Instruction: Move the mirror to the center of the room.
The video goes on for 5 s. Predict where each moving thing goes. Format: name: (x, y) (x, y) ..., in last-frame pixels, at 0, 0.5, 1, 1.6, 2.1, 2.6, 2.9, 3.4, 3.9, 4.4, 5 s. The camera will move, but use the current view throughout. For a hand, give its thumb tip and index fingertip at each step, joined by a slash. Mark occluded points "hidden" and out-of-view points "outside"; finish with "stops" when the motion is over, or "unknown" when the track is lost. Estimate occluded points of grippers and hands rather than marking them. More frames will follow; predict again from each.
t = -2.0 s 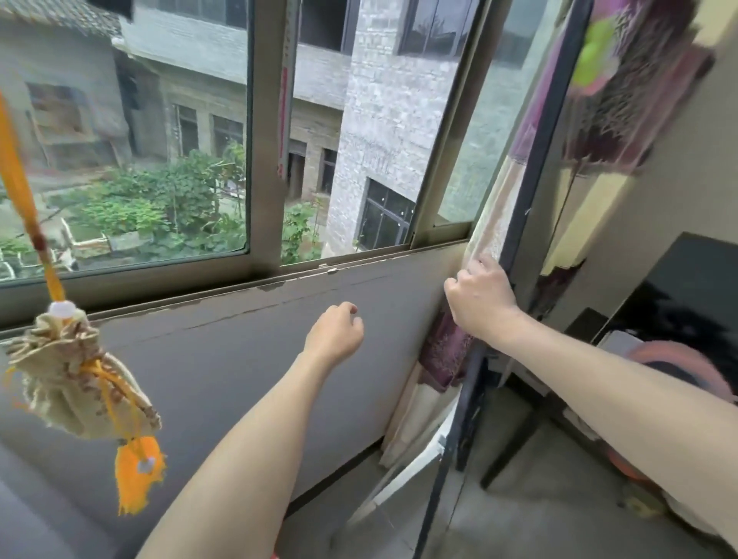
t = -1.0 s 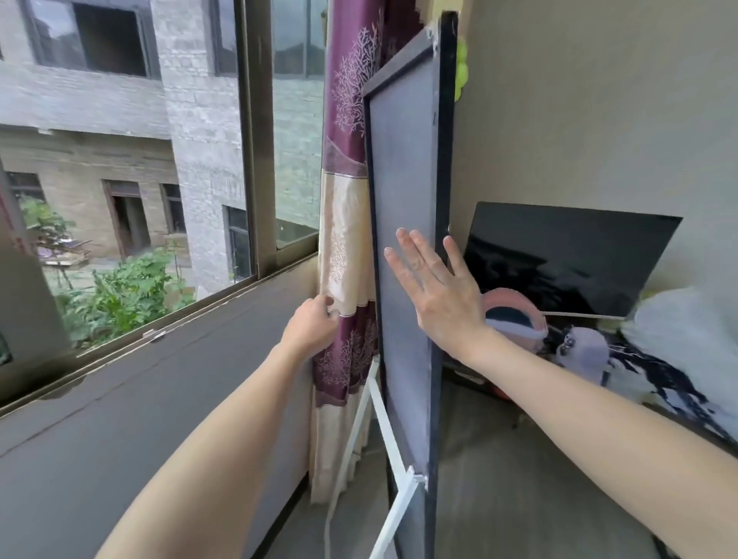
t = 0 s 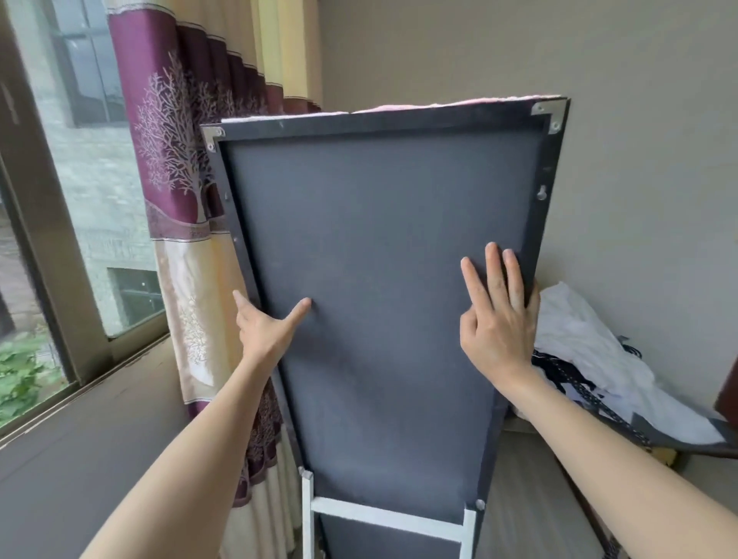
black-framed standing mirror with white stand: (390, 334) (425, 308) (422, 298) (426, 307) (627, 317) outside outside hidden hidden hidden hidden
left hand: (309, 300)/(237, 289) (319, 276)/(314, 294) (332, 272)/(329, 288) (331, 318)/(331, 337) (500, 284)/(492, 309) outside outside outside unknown
right hand: (486, 302)/(473, 253) (511, 289)/(509, 250) (514, 288)/(515, 304) (522, 337)/(522, 355) outside unknown

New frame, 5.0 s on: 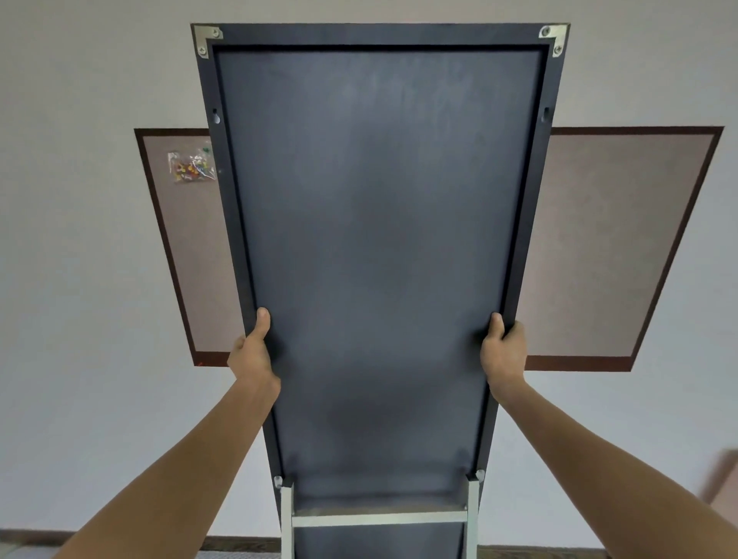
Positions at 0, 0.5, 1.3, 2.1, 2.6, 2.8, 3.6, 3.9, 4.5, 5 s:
black-framed standing mirror with white stand: (381, 300) (385, 293) (384, 289) (387, 318) (385, 361) (382, 373) (385, 382) (386, 384) (386, 386) (384, 344)
left hand: (267, 307)/(268, 327) (294, 303)/(293, 319) (306, 299)/(304, 311) (310, 353)/(305, 357) (314, 394)/(311, 396) (315, 402)/(312, 403) (323, 460)/(310, 431) (322, 461)/(309, 433) (323, 464)/(307, 438) (326, 395)/(312, 382)
right hand: (497, 315)/(494, 329) (483, 311)/(481, 322) (468, 308)/(467, 316) (461, 353)/(460, 358) (454, 398)/(456, 403) (441, 407)/(450, 411) (443, 463)/(456, 433) (444, 464)/(457, 437) (446, 470)/(460, 446) (444, 411)/(458, 418)

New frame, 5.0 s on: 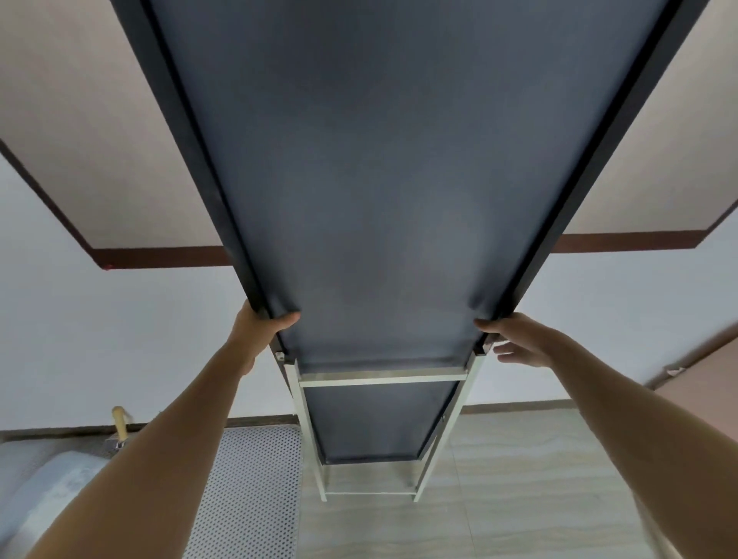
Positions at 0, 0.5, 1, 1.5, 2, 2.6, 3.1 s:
black-framed standing mirror with white stand: (383, 231) (391, 153) (357, 168) (382, 165) (376, 129) (377, 145) (379, 145)
left hand: (300, 312)/(278, 292) (252, 190)/(246, 197) (217, 213)/(211, 213) (256, 199)/(245, 203) (273, 153)/(181, 167) (279, 170)/(201, 167) (287, 204)/(210, 167)
right hand: (471, 322)/(484, 326) (527, 187)/(525, 189) (503, 157)/(494, 157) (516, 156)/(505, 156) (506, 166)/(504, 171) (507, 201)/(514, 206) (519, 196)/(524, 200)

